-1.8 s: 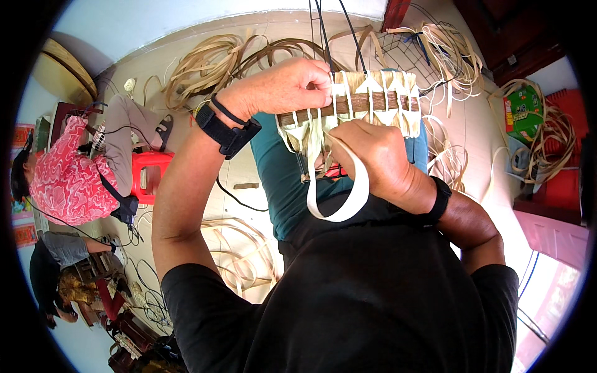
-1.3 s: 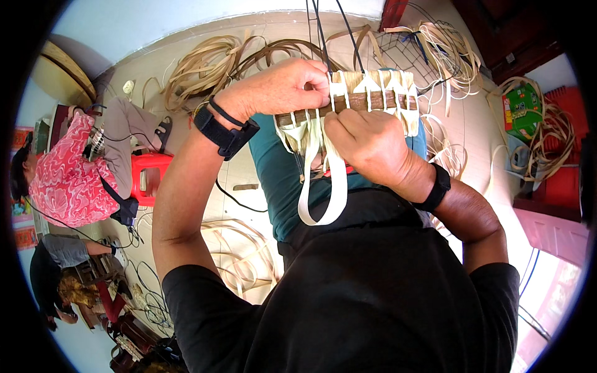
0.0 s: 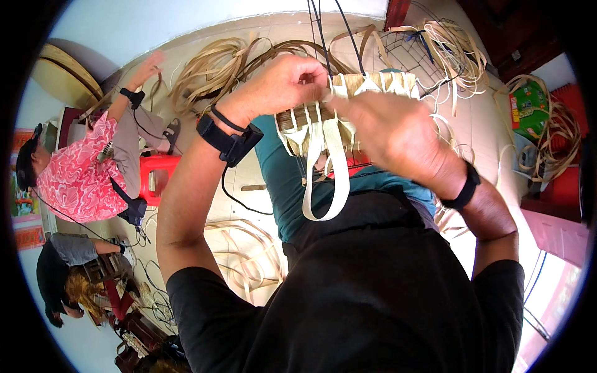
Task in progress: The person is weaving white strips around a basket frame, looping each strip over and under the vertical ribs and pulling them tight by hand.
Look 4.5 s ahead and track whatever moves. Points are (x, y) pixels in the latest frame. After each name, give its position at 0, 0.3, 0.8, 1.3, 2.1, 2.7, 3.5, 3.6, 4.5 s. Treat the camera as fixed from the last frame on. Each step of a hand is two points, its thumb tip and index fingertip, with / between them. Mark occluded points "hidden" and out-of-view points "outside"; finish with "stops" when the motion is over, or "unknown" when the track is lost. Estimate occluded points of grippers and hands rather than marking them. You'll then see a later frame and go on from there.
partly woven wire basket frame: (336, 113) (345, 112) (346, 109) (344, 112) (345, 113) (347, 113) (349, 114) (349, 113) (350, 106)
white weaving strip: (323, 216) (325, 216) (321, 82) (306, 48) (316, 61) (315, 56) (319, 76) stops
left hand: (323, 92)/(318, 92) (325, 90)/(319, 88) (311, 36)/(308, 38) outside/(275, 0) (310, 87)/(309, 85) (306, 76)/(304, 78) (300, 80)/(300, 84) (300, 80)/(300, 83) (313, 120)/(307, 97)
right hand: (360, 126)/(339, 101) (358, 84)/(339, 62) (363, 81)/(344, 60) (360, 80)/(343, 62) (349, 75)/(338, 59) (322, 55)/(303, 41) (326, 61)/(320, 62) (325, 59)/(319, 60) (301, 44)/(295, 44)

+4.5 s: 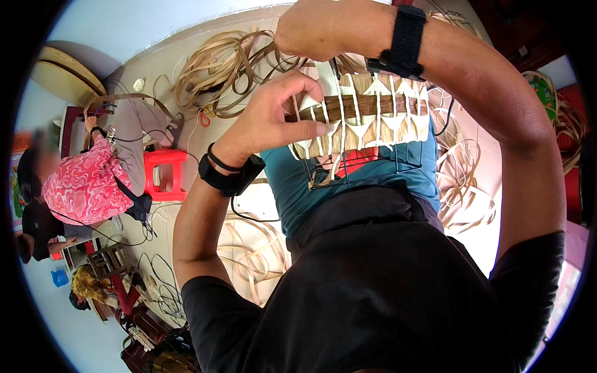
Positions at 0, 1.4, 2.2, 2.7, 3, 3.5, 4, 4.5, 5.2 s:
partly woven wire basket frame: (356, 110) (350, 131) (351, 128) (348, 120) (347, 121) (352, 118) (355, 118) (358, 118) (352, 119)
white weaving strip: (325, 72) (322, 65) (318, 65) (317, 67) (316, 67) (317, 70) (324, 83) (328, 88) (328, 93)
left hand: (319, 123)/(313, 100) (320, 109)/(323, 101) (321, 129)/(319, 104) (323, 128)/(317, 102) (321, 129)/(313, 103) (328, 130)/(311, 107) (324, 132)/(312, 109) (326, 133)/(313, 107) (313, 114)/(319, 81)
right hand: (306, 44)/(300, 44) (344, 137)/(347, 135) (341, 131)/(350, 137) (351, 131)/(346, 107) (344, 129)/(341, 107) (339, 78)/(335, 67) (325, 80)/(316, 67) (336, 73)/(320, 73) (329, 77)/(322, 75)

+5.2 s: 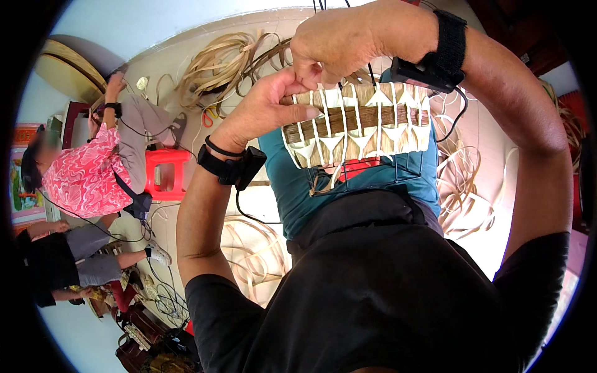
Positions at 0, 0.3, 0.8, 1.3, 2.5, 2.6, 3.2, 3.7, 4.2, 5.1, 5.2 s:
white weaving strip: (331, 94) (330, 97) (322, 56) (319, 65) (317, 72) (317, 70) (326, 82) (328, 83) (331, 87) (330, 78) (328, 77)
left hand: (316, 114)/(323, 82) (320, 114)/(325, 83) (331, 107)/(327, 94) (326, 107)/(323, 101) (326, 107)/(320, 99) (334, 112)/(326, 98) (330, 140)/(320, 100) (328, 138)/(321, 95) (330, 139)/(328, 88) (322, 137)/(315, 86) (323, 136)/(315, 87)
right hand: (333, 77)/(326, 75) (332, 82)/(328, 77) (354, 136)/(345, 122) (346, 133)/(343, 123) (331, 87)/(336, 79) (335, 59)/(334, 53) (340, 70)/(316, 78) (321, 69)/(326, 58) (316, 70)/(308, 68) (343, 128)/(345, 116) (342, 128)/(344, 119)

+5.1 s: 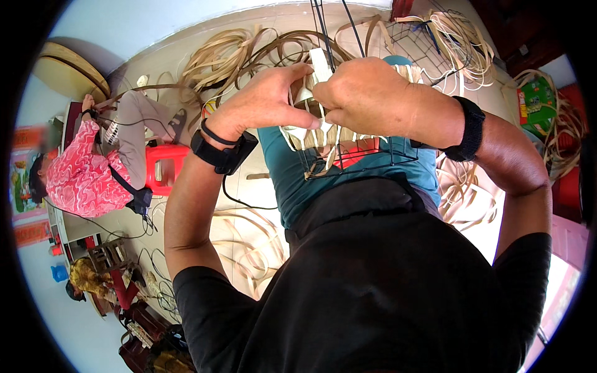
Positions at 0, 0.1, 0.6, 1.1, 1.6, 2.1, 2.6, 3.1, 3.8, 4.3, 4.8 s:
partly woven wire basket frame: (352, 110) (350, 110) (345, 103) (344, 99) (348, 101) (340, 102) (339, 106) (340, 108) (339, 109) (339, 108) (342, 103)
white weaving strip: (321, 64) (319, 63) (311, 51) (308, 49) (311, 55) (303, 45) (307, 46) (306, 47) (302, 46) (301, 41) (296, 27)
left hand: (315, 124)/(307, 74) (316, 122)/(307, 75) (292, 79)/(314, 70) (290, 73)/(311, 70) (308, 98)/(311, 78) (308, 75)/(311, 83) (312, 70)/(315, 80) (312, 77)/(315, 84) (305, 69)/(315, 74) (306, 67)/(314, 77) (309, 65)/(319, 60)
right hand: (336, 114)/(337, 102) (335, 114)/(336, 105) (342, 148)/(314, 134) (338, 152)/(311, 129) (392, 55)/(389, 40) (350, 66)/(342, 58) (333, 71)/(326, 69) (328, 72)/(329, 68) (335, 76)/(337, 76) (328, 75)/(327, 69) (314, 36)/(309, 23)

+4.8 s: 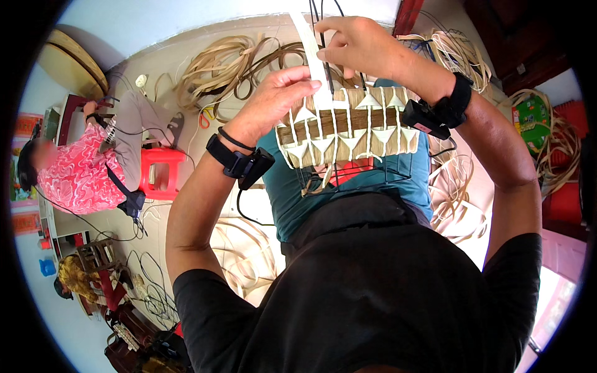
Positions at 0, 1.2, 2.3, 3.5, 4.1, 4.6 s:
white weaving strip: (309, 45) (341, 32) (421, 97) (412, 95) (352, 88) (353, 87)
left hand: (318, 83)/(327, 79) (317, 82)/(328, 91) (341, 86)/(338, 96) (332, 83)/(331, 93) stops
right hand: (326, 55)/(321, 41) (323, 79)/(324, 78) (369, 85)/(350, 76) (411, 89)/(392, 72) (382, 101)/(374, 89) (386, 100)/(374, 84)

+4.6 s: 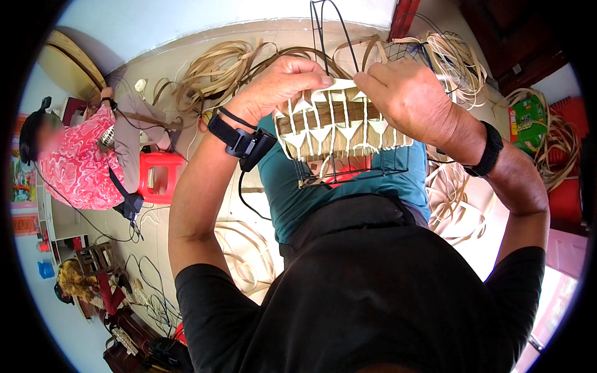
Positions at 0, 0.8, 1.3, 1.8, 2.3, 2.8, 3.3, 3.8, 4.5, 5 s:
white weaving strip: (347, 84) (347, 84) (384, 137) (366, 144) (367, 63) (362, 48) (358, 42) (349, 39) (339, 54) (338, 52)
left hand: (329, 78)/(325, 88) (331, 81)/(324, 95) (330, 79)/(336, 85) (329, 73)/(327, 87) (326, 61)/(327, 84) (324, 56)/(324, 82) (323, 56)/(323, 83) (323, 85)/(330, 86) (327, 92)/(332, 86) (326, 95)/(331, 87)
right hand: (379, 96)/(367, 81) (367, 88)/(358, 79) (351, 94)/(346, 108) (366, 157)/(367, 157) (364, 74)/(359, 77) (351, 81)/(346, 71) (346, 71)/(340, 61) (346, 82)/(339, 73) (346, 88)/(335, 72) (348, 86)/(339, 82)

